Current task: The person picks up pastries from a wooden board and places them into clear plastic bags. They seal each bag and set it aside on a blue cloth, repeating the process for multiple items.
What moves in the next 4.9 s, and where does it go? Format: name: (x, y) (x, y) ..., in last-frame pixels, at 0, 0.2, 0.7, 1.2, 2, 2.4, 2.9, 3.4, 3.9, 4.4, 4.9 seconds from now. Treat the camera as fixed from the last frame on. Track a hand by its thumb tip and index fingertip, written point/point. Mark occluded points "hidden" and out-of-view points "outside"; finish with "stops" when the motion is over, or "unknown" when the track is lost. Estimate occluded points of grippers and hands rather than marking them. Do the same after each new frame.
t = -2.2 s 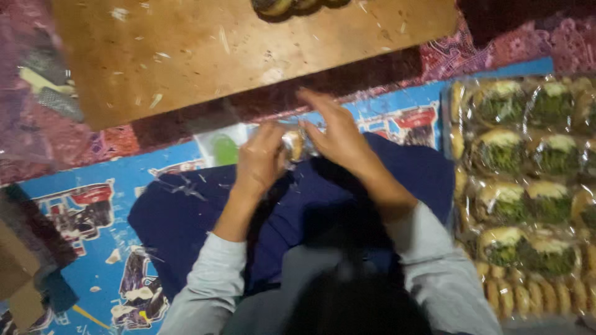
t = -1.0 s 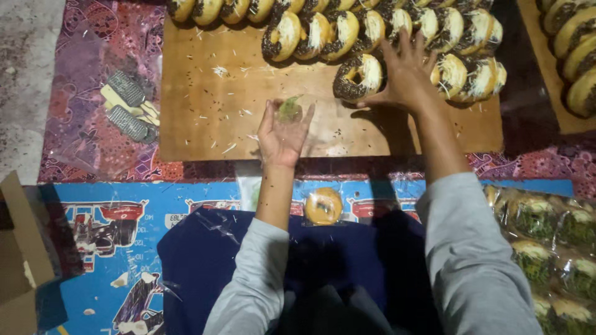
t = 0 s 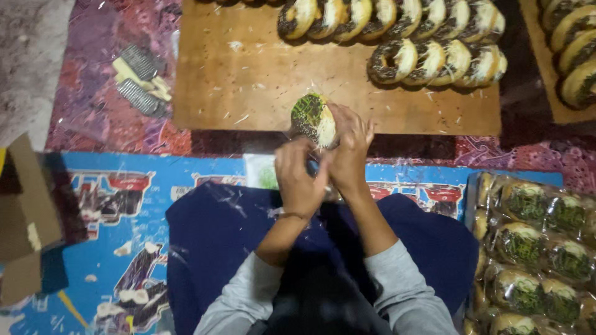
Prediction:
chocolate and cheese donut: (315, 121) (293, 141) (182, 271) (192, 265) (184, 244) (215, 224) (383, 180) (379, 187) stops
chocolate and cheese donut: (297, 17) (297, 17) (297, 17) (297, 17) (297, 17) (297, 17) (297, 17) (297, 17) (297, 17) (291, 21) (236, 96)
clear plastic bag with green logo: (310, 114) (290, 133) (196, 261) (206, 258) (191, 241) (218, 222) (383, 180) (377, 189) stops
clear plastic bag with green logo: hidden hidden hidden hidden hidden (277, 173) (277, 173) (270, 174) (281, 143) (235, 107) (225, 109)
left hand: (327, 167)/(305, 147) (315, 188)/(311, 167) (170, 256)/(175, 253) (180, 256)/(185, 249) (161, 258)/(170, 255) (195, 245)/(199, 255) (270, 166)/(271, 154) (272, 169)/(253, 148) (276, 164)/(250, 143) (210, 97)/(214, 87) (186, 110)/(195, 89)
right hand: (310, 141)/(329, 104) (299, 158)/(314, 123) (184, 269)/(188, 263) (198, 226)/(184, 204) (204, 223)/(207, 228) (246, 216)/(251, 218) (397, 170)/(398, 170) (280, 169)/(279, 162) (277, 154)/(278, 121) (298, 51)/outside (242, 126)/(247, 78)

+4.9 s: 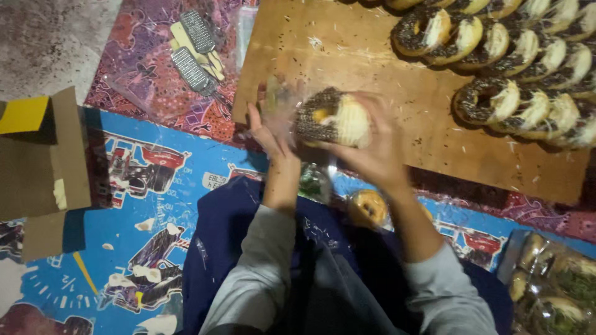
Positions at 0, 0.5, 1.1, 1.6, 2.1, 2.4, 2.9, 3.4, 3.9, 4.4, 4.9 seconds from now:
chocolate and cheese donut: (422, 213) (422, 213) (422, 213) (422, 213) (422, 213) (422, 213) (422, 213) (422, 213) (426, 228) (425, 225) (468, 272)
chocolate and cheese donut: (333, 119) (300, 139) (206, 277) (213, 275) (219, 273) (215, 259) (239, 252) (444, 219) (459, 226) (449, 222) (509, 316)
clear plastic bag with green logo: (415, 224) (415, 224) (415, 224) (415, 224) (415, 224) (415, 224) (415, 224) (415, 224) (424, 228) (422, 224) (463, 269)
clear plastic bag with green logo: (283, 107) (299, 120) (234, 240) (238, 244) (242, 248) (236, 233) (251, 234) (440, 215) (440, 222) (407, 205) (440, 276)
left hand: (248, 104)/(263, 81) (317, 168)/(288, 158) (204, 240)/(211, 232) (211, 249)/(214, 240) (172, 253)/(192, 230) (195, 245)/(205, 245) (221, 261)/(224, 267) (405, 228)/(402, 219) (448, 222)/(442, 219) (429, 239)/(416, 204) (486, 294)/(478, 255)
right hand: (323, 149)/(345, 97) (304, 150)/(320, 105) (232, 241)/(239, 222) (220, 244)/(210, 230) (248, 245)/(241, 227) (250, 220)/(246, 222) (284, 223)/(288, 226) (463, 212)/(453, 216) (476, 212)/(467, 225) (441, 225)/(430, 223) (474, 280)/(466, 261)

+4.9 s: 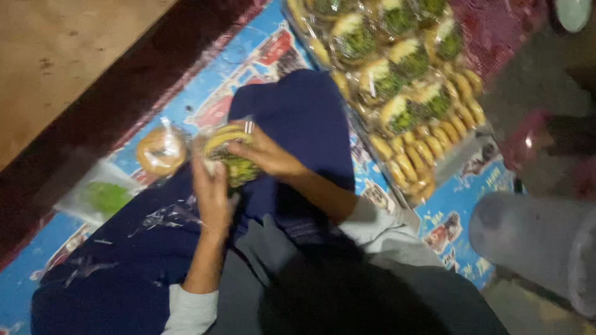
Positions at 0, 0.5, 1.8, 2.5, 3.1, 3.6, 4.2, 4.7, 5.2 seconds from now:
chocolate and cheese donut: (234, 160) (422, 153) hidden hidden hidden hidden hidden hidden hidden
clear plastic bag with green logo: (234, 160) (422, 153) hidden hidden hidden hidden hidden hidden hidden
clear plastic bag with green logo: (102, 195) (102, 195) (89, 213) (2, 251) outside outside outside outside outside
left hand: (222, 158)/(200, 131) (93, 187)/(55, 188) (73, 215)/(73, 209) (1, 237)/outside (38, 214)/outside outside outside outside outside
right hand: (235, 141)/(229, 130) (452, 146)/(429, 142) (117, 184)/(93, 148) (26, 236)/(16, 232) (9, 214)/outside outside outside outside outside

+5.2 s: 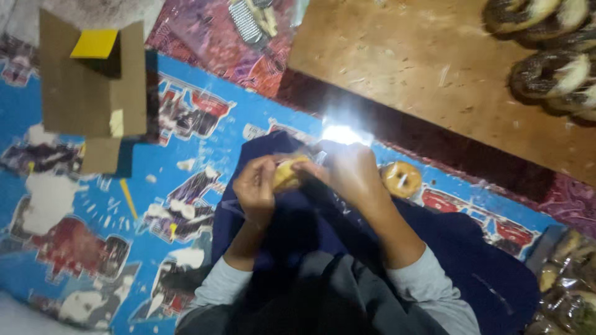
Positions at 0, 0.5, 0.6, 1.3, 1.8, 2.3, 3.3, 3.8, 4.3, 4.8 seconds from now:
chocolate and cheese donut: (290, 172) (266, 189) (274, 190) (274, 177) (291, 180) (312, 159) (448, 193) stops
chocolate and cheese donut: (552, 6) (552, 6) (552, 6) (552, 6) (552, 6) (552, 6) (552, 6) (552, 6) (514, 26) (470, 103)
clear plastic bag with green logo: (290, 170) (272, 188) (280, 190) (278, 176) (292, 181) (311, 160) (448, 193) stops
clear plastic bag with green logo: hidden hidden hidden hidden (351, 144) (351, 144) (373, 147) (427, 123) (392, 75) (412, 67)
left hand: (271, 162)/(277, 155) (263, 166)/(268, 159) (276, 175)/(273, 161) (253, 173)/(260, 162) (262, 164)/(271, 165) (297, 170)/(297, 175) (364, 127)/(359, 101) (426, 119)/(425, 95) (371, 48)/(403, 52) (388, 55)/(416, 44)
right hand: (305, 170)/(313, 155) (279, 175)/(268, 160) (278, 163)/(274, 147) (322, 162)/(324, 146) (313, 153)/(304, 157) (346, 165)/(344, 163) (396, 140)/(396, 132) (429, 146)/(442, 127) (496, 57)/(554, 6) (442, 128)/(486, 95)

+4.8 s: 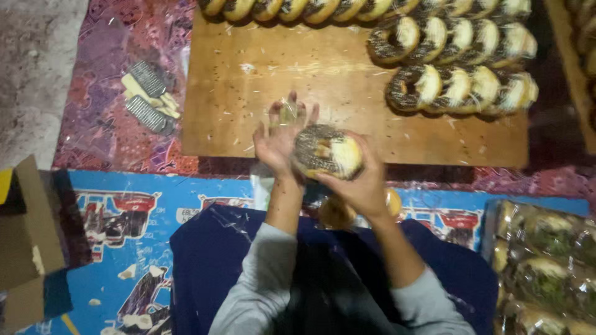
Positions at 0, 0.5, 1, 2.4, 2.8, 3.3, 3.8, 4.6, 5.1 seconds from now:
chocolate and cheese donut: (391, 203) (391, 203) (391, 203) (391, 203) (391, 203) (391, 203) (396, 208) (399, 229) (417, 250)
chocolate and cheese donut: (328, 154) (350, 168) (244, 279) (214, 293) (175, 270) (213, 264) (354, 227) (399, 223) (409, 247)
clear plastic bag with green logo: (391, 203) (391, 203) (391, 203) (391, 203) (391, 203) (391, 203) (396, 208) (399, 229) (417, 250)
clear plastic bag with green logo: (288, 121) (343, 151) (254, 255) (229, 279) (194, 250) (221, 252) (344, 219) (386, 218) (394, 239)
left hand: (254, 123)/(274, 106) (347, 200)/(320, 182) (235, 280)/(236, 271) (160, 291)/(177, 269) (165, 289)/(172, 290) (202, 275)/(205, 280) (328, 233)/(328, 234) (391, 223)/(384, 202) (392, 261)/(388, 234)
right hand: (321, 177)/(345, 137) (332, 178)/(372, 144) (260, 271)/(265, 246) (234, 274)/(229, 255) (226, 244)/(229, 247) (276, 233)/(289, 215) (406, 210)/(411, 205) (426, 201)/(421, 207) (431, 252)/(408, 235)

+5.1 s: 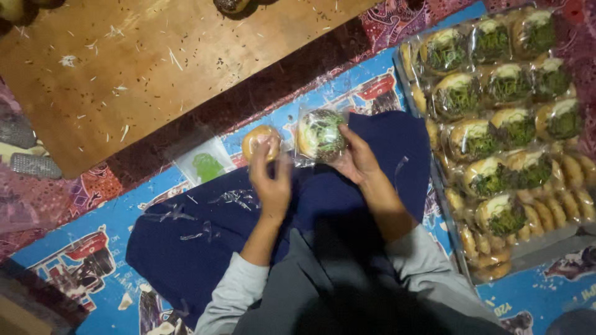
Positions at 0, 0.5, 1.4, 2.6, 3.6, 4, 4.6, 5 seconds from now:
wrapped donut: (262, 144) (243, 146) (284, 140) (275, 140) stops
chocolate and cheese donut: (321, 134) (462, 166) (591, 212) hidden hidden hidden hidden hidden
chocolate and cheese donut: (308, 136) (439, 167) hidden hidden hidden hidden hidden hidden
chocolate and cheese donut: outside outside outside outside (237, 55) (207, 132) (207, 257) (215, 257)
clear plastic bag with green logo: (321, 134) (462, 166) (591, 212) hidden hidden hidden hidden hidden
clear plastic bag with green logo: (308, 136) (439, 167) hidden hidden hidden hidden hidden hidden
clear plastic bag with green logo: (206, 165) (206, 165) (206, 165) (216, 64) (226, 52) (196, 139) (202, 260) (211, 262)
left hand: (296, 157)/(283, 135) (260, 157)/(253, 143) (266, 157)/(268, 147) (184, 54)/(192, 49) (259, 102)/(222, 89) (246, 188)/(214, 172) (169, 266)/(167, 259) (177, 266)/(178, 255)
right hand: (340, 127)/(319, 124) (486, 174)/(465, 160) (322, 141)/(328, 105) (281, 21)/outside (242, 92)/(244, 37) (217, 164)/(208, 119) (180, 287)/(179, 280) (172, 274)/(144, 273)

